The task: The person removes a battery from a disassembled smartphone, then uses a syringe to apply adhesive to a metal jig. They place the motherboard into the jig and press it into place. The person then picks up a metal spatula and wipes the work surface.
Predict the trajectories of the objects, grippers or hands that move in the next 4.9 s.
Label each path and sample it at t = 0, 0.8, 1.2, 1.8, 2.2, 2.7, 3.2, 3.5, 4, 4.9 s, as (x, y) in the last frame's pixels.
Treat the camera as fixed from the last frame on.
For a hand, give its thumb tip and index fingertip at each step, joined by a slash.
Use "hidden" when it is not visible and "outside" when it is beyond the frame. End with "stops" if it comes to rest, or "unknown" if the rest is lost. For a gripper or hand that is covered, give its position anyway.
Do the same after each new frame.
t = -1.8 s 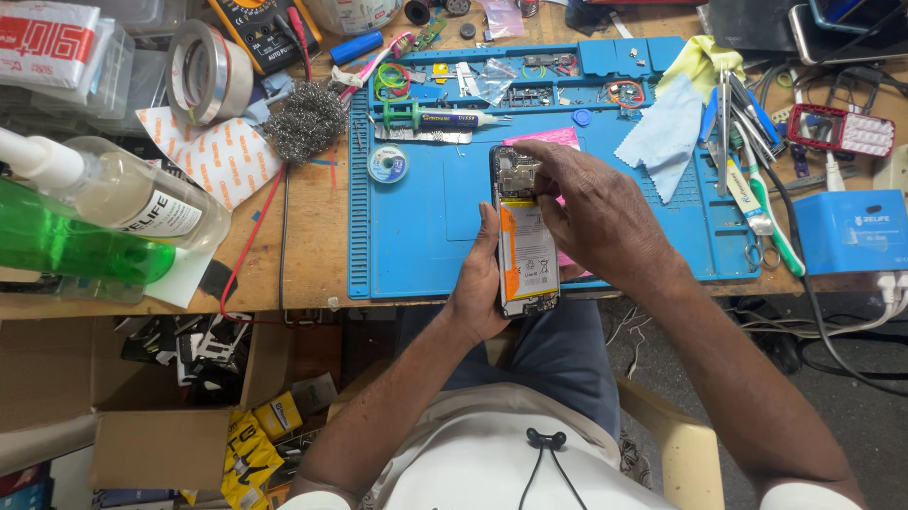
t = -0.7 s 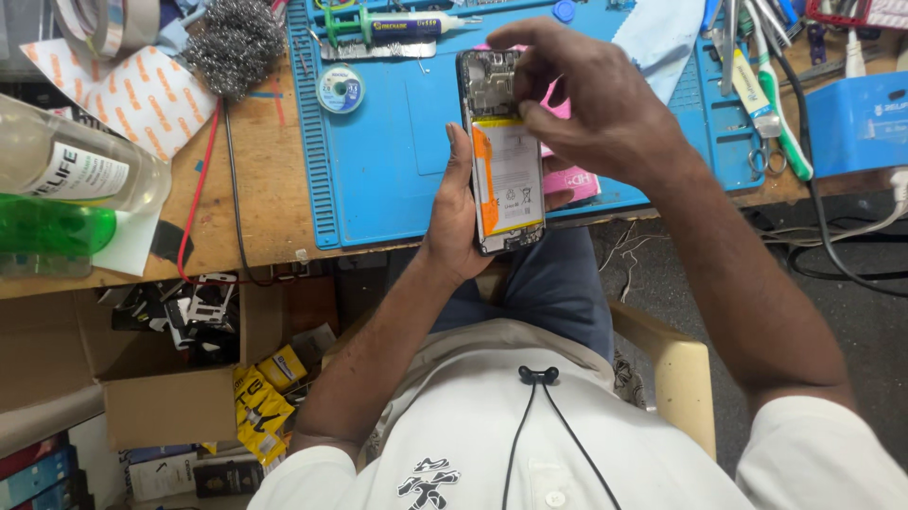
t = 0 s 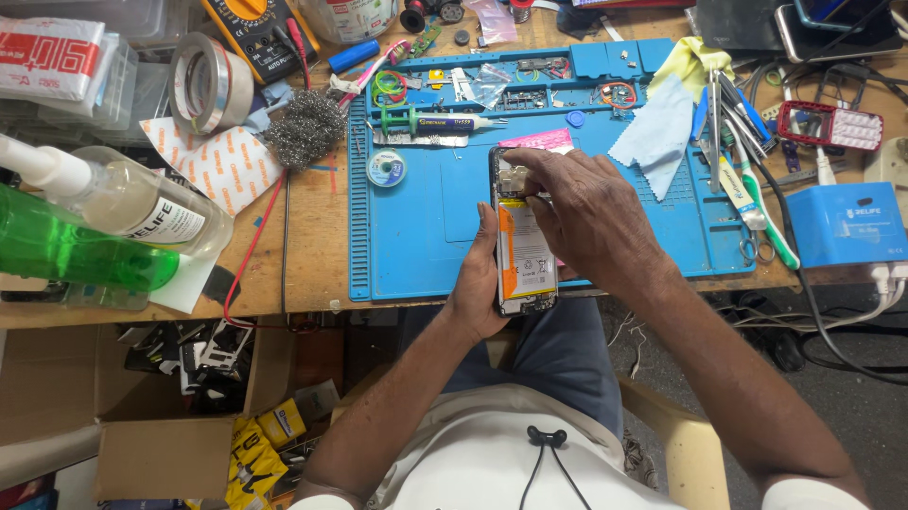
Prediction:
opened smartphone: (524, 232) (525, 220) (532, 207) (504, 213) (561, 220) (561, 222) (528, 217) (530, 206) (510, 196) (501, 188)
phone motherboard: (514, 177) (520, 168) (528, 160) (497, 159) (584, 205) (584, 220) (552, 208) stops
black precision screwdriver: hidden hidden hidden hidden hidden hidden hidden (745, 136) (586, 138) (551, 142)
left hand: (479, 208)/(541, 203) (481, 194)/(549, 195) (485, 187)/(551, 184) (468, 181)/(514, 187) (571, 213)/(581, 186) (551, 260)/(578, 186) (514, 255)/(567, 193) (513, 248)/(550, 213) (500, 242)/(531, 205) (496, 234)/(521, 200)
right hand: (536, 207)/(513, 153) (537, 197)/(507, 131) (552, 186)/(521, 132) (568, 282)/(583, 237) (739, 203)/(751, 181) (767, 146)/(771, 133) (754, 152)/(763, 141) (745, 187)/(747, 159) (563, 155)/(629, 104) (535, 163)/(574, 109)

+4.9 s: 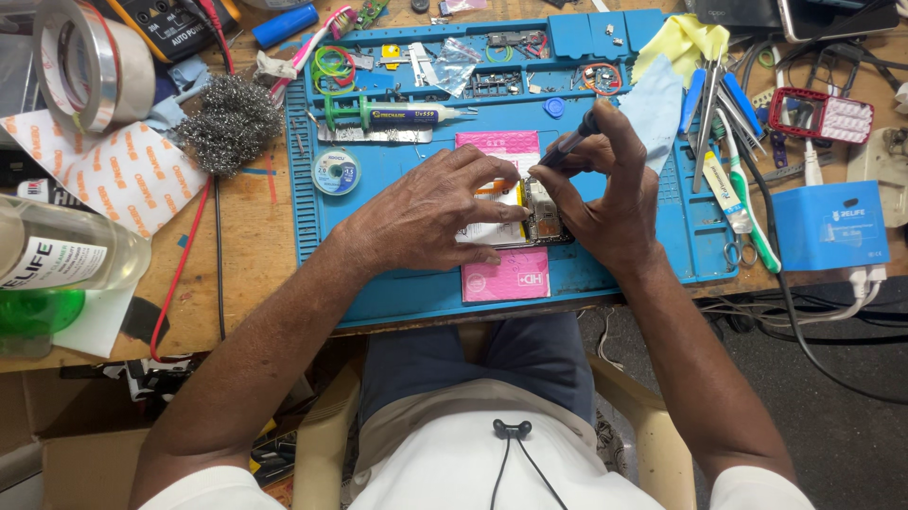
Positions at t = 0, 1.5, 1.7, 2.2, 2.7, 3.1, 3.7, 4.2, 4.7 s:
opened smartphone: (499, 215) (505, 241) (505, 241) (505, 241) (505, 241) (505, 241) (505, 241) (505, 241) (513, 231)
black precision screwdriver: (565, 147) (586, 144) (587, 141) hidden hidden hidden (602, 142) (674, 130) (636, 191)
left hand: (491, 267)/(523, 223) (564, 181)/(584, 75) (561, 170)/(598, 72) (548, 175)/(568, 129) (508, 175)/(520, 132) (514, 165)/(526, 138) (523, 188)/(525, 176) (517, 170)/(514, 163) (506, 286)/(510, 193)
right hand: (538, 171)/(604, 105) (572, 169)/(593, 110) (569, 173)/(589, 109) (560, 174)/(570, 115) (538, 190)/(569, 132) (562, 186)/(605, 98) (578, 166)/(664, 82) (646, 148)/(777, 78) (622, 193)/(637, 135)

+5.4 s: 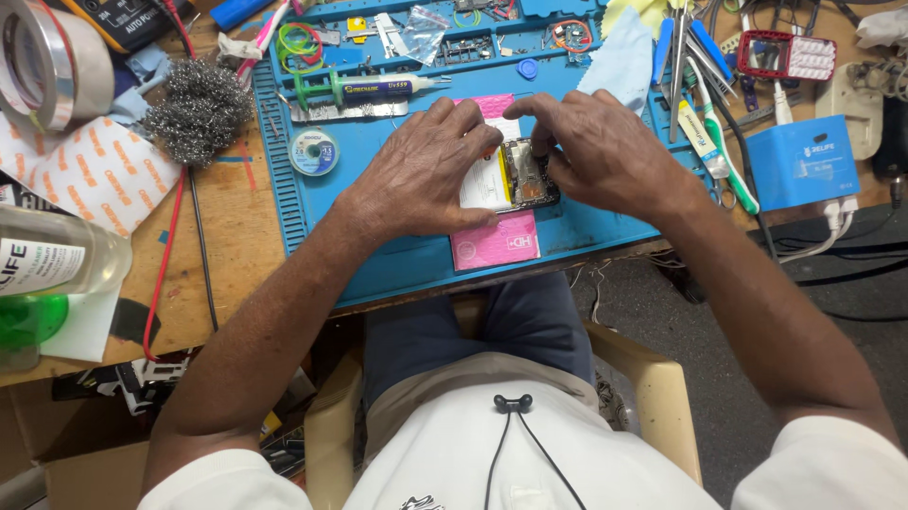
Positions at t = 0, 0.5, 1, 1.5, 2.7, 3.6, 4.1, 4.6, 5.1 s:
opened smartphone: (487, 181) (490, 181) (512, 182) (503, 179) stops
phone motherboard: (531, 173) (531, 173) (531, 173) (531, 173) (531, 173) (531, 173) (531, 173) (531, 173) (550, 171)
long metal tweezers: (677, 75) (677, 75) (710, 72) (760, 85) (672, 244) (664, 214) (635, 263) (597, 281) (608, 279)
left hand: (486, 224)/(490, 151) (496, 226)/(545, 149) (504, 229)/(530, 186) (495, 233)/(531, 195) (497, 229)/(521, 196) (495, 230)/(518, 199) (497, 225)/(520, 198) (497, 225)/(522, 196) (526, 230)/(555, 143)
right hand: (557, 155)/(515, 113) (606, 125)/(598, 87) (688, 98)/(695, 81) (783, 94)/(772, 59) (622, 237)/(618, 222) (611, 215)/(603, 200) (594, 252)/(591, 227) (566, 264)/(569, 248) (572, 272)/(579, 255)

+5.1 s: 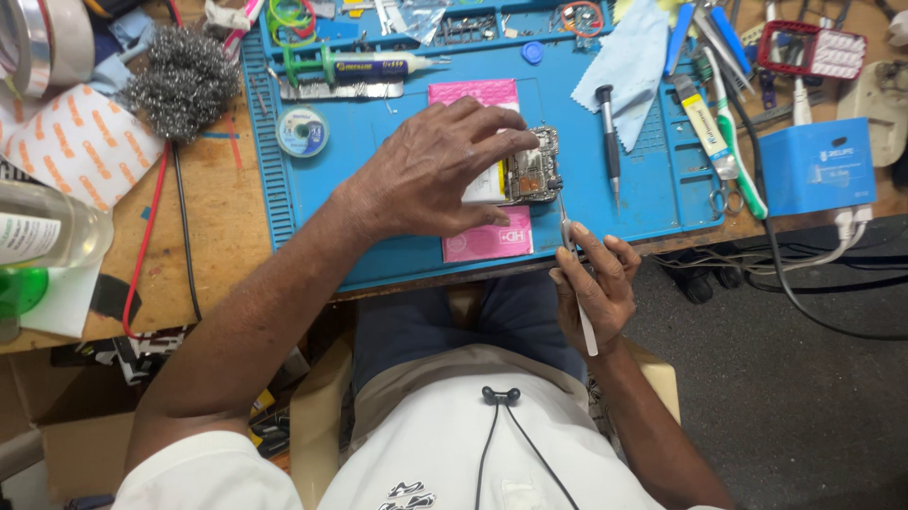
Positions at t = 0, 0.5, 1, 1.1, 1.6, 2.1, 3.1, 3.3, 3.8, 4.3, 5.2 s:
opened smartphone: (482, 174) (485, 179) (485, 179) (485, 179) (485, 179) (485, 179) (480, 202) (481, 204) (489, 135) (465, 191) (443, 203)
phone motherboard: (532, 166) (534, 168) (531, 173) (533, 175) (553, 155) (402, 49) (394, 58) (400, 60) (379, 47) (368, 51) (340, 29)
long metal tweezers: (579, 283) (644, 262) (615, 184) (609, 169) (614, 150) (652, 115) (665, 128) stops
left hand: (502, 227)/(534, 137) (537, 221)/(558, 121) (534, 230)/(553, 128) (538, 228)/(559, 125) (521, 161)/(529, 117) (383, 23)/outside (385, 29)/outside (382, 36)/(391, 21) (362, 15)/outside (349, 17)/outside (323, 10)/outside
right hand: (550, 271)/(557, 255) (641, 278)/(649, 259) (655, 166)/(634, 162) (587, 190)/(581, 176) (567, 179)/(568, 172) (633, 151)/(643, 98) (517, 201)/(523, 148) (499, 187)/(511, 173) (532, 154)/(555, 156) (456, 214)/(430, 156) (435, 205)/(507, 82)

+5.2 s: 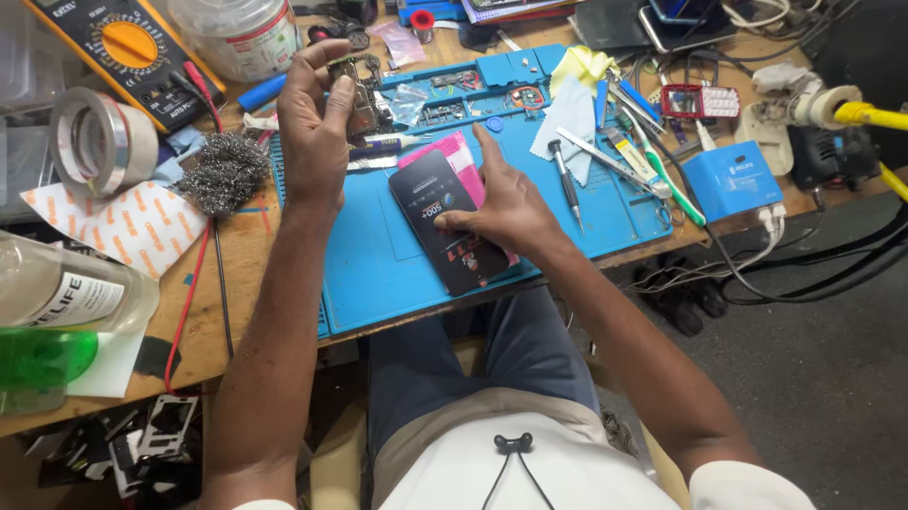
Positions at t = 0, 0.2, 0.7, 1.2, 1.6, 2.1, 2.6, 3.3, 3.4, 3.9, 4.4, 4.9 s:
opened smartphone: (447, 224) (458, 211) (514, 71) outside outside outside hidden hidden hidden hidden hidden hidden
phone motherboard: (359, 96) (355, 96) (355, 93) (375, 97) (392, 99) (441, 119) (481, 179) (481, 187) (479, 187) (488, 174) (484, 163) (476, 173)
pink screen protector packet: (465, 200) (470, 207) (495, 68) (499, 19) outside outside hidden hidden hidden hidden hidden hidden
left hand: (349, 82)/(344, 47) (345, 76)/(340, 44) (344, 76)/(337, 42) (365, 77)/(358, 41) (377, 85)/(374, 70) (430, 120)/(425, 104) (455, 199)/(463, 157) (466, 211)/(477, 163) (466, 207)/(473, 166) (469, 165)/(468, 155) (477, 170)/(476, 151) (471, 178)/(467, 169)
right hand: (441, 226)/(485, 125) (459, 191)/(472, 141) (530, 43)/(519, 29) outside outside (466, 123)/(463, 106) (509, 192)/(501, 177) (506, 210)/(500, 173) (502, 216)/(497, 177) (518, 158)/(505, 159) (509, 174)/(505, 160) (500, 185)/(500, 171)

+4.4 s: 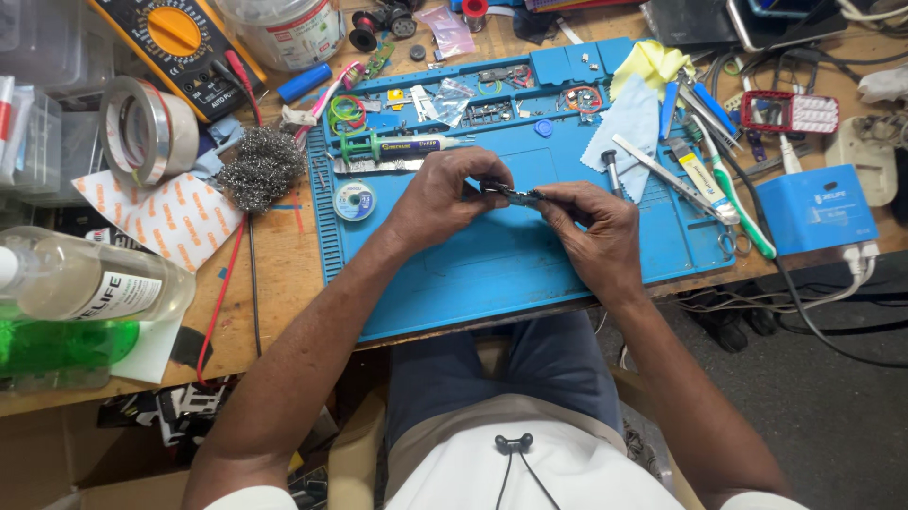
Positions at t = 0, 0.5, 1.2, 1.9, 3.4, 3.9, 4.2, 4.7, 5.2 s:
phone motherboard: (514, 194) (504, 204) (504, 206) (521, 199) (508, 206) (522, 196) (525, 196) (535, 195) (537, 200)
left hand: (505, 202)/(506, 182) (499, 208)/(494, 200) (494, 208)/(491, 200) (508, 196)/(513, 170) (513, 186)/(519, 180) (525, 197)/(528, 182) (525, 198)/(533, 182) (529, 202)/(538, 187) (529, 203)/(538, 188)
right hand: (541, 207)/(538, 191) (529, 220)/(531, 205) (525, 225)/(527, 207) (546, 205)/(540, 188) (539, 187)/(534, 187) (541, 199)/(548, 190) (542, 201)/(551, 194) (546, 206)/(558, 189) (545, 206)/(555, 199)

